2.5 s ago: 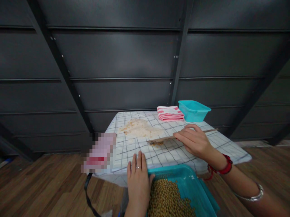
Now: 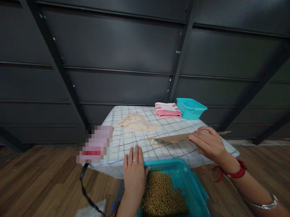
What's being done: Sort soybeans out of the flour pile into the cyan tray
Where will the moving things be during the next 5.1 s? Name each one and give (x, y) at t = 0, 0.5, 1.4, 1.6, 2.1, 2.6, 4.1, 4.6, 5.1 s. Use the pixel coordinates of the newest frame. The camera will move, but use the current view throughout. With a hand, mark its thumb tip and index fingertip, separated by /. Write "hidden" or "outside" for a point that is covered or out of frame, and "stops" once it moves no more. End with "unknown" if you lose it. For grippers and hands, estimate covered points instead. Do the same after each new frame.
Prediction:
brown cardboard strip: (188, 137) (186, 136) (189, 138) (182, 136) (177, 135) (177, 139) (183, 148) (191, 159) (194, 154)
right hand: (194, 137)/(185, 137) (191, 137)/(182, 136) (193, 137)/(187, 136) (185, 135)/(179, 134) (181, 136)/(173, 135) (180, 140)/(172, 141) (188, 146)/(181, 151) (200, 163)/(191, 163) (208, 158)/(197, 157)

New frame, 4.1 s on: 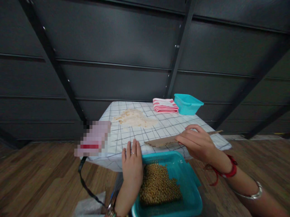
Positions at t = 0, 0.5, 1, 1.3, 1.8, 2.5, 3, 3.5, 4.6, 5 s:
brown cardboard strip: (179, 139) (186, 149) (189, 144) (175, 119) (164, 112) (165, 110) (164, 114) (165, 115) (162, 118) (166, 120)
right hand: (183, 138)/(177, 142) (194, 153)/(185, 153) (201, 147)/(191, 147) (174, 116)/(169, 116) (164, 110)/(158, 110) (165, 109)/(159, 109) (166, 112)/(160, 112) (167, 113)/(159, 114) (162, 114)/(155, 116) (170, 117)/(161, 118)

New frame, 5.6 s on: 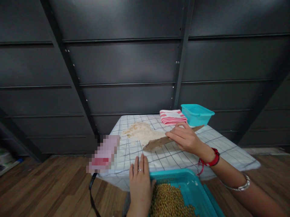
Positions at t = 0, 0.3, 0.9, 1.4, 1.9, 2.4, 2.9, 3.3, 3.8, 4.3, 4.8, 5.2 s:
brown cardboard strip: (170, 138) (168, 138) (173, 138) (177, 141) (175, 145) (176, 146) (177, 147) (182, 152) (183, 150) (188, 152) (190, 155) (192, 159)
right hand: (172, 135)/(166, 136) (169, 135)/(162, 135) (173, 137)/(166, 137) (178, 140)/(171, 140) (177, 144)/(169, 144) (177, 146)/(169, 146) (179, 147)/(171, 147) (185, 153)/(177, 153) (186, 152)/(178, 151) (191, 153)/(182, 153) (194, 160)/(183, 158) (202, 165)/(189, 163)

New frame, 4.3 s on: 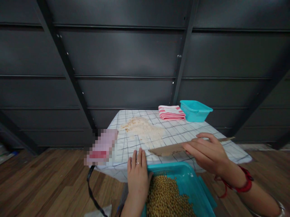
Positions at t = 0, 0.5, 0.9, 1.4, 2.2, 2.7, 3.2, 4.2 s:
brown cardboard strip: (187, 146) (189, 149) (191, 152) (200, 151) (201, 151) (197, 150) (196, 151) (197, 153)
right hand: (190, 147)/(181, 147) (193, 154)/(182, 152) (201, 158)/(188, 157) (210, 155)/(197, 153) (207, 149)/(195, 147) (203, 150)/(192, 150) (206, 153)/(194, 153) (206, 154)/(194, 154)

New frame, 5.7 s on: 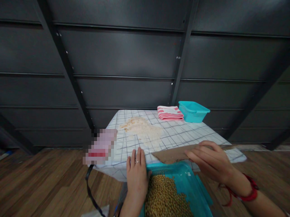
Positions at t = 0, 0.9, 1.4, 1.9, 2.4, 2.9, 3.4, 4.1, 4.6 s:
brown cardboard strip: (190, 152) (179, 131) (173, 138) (168, 133) (168, 134) (167, 136) (171, 136) (174, 141) (173, 137)
right hand: (197, 157)/(185, 155) (180, 132)/(173, 131) (172, 140)/(167, 140) (166, 134)/(161, 133) (164, 136)/(160, 136) (167, 139)/(162, 139) (173, 139)/(168, 141) (179, 143)/(171, 143) (174, 137)/(166, 136)

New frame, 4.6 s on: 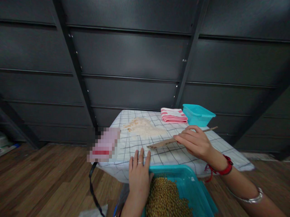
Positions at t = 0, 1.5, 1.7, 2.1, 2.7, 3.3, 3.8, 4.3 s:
brown cardboard strip: (179, 139) (206, 160) (203, 159) (182, 148) (173, 143) (167, 129) (176, 119) (172, 123)
right hand: (180, 139)/(172, 138) (221, 163)/(205, 161) (216, 160)/(202, 159) (186, 152)/(179, 151) (175, 148)/(167, 147) (165, 129)/(159, 129) (170, 113)/(167, 113) (165, 121)/(161, 121)

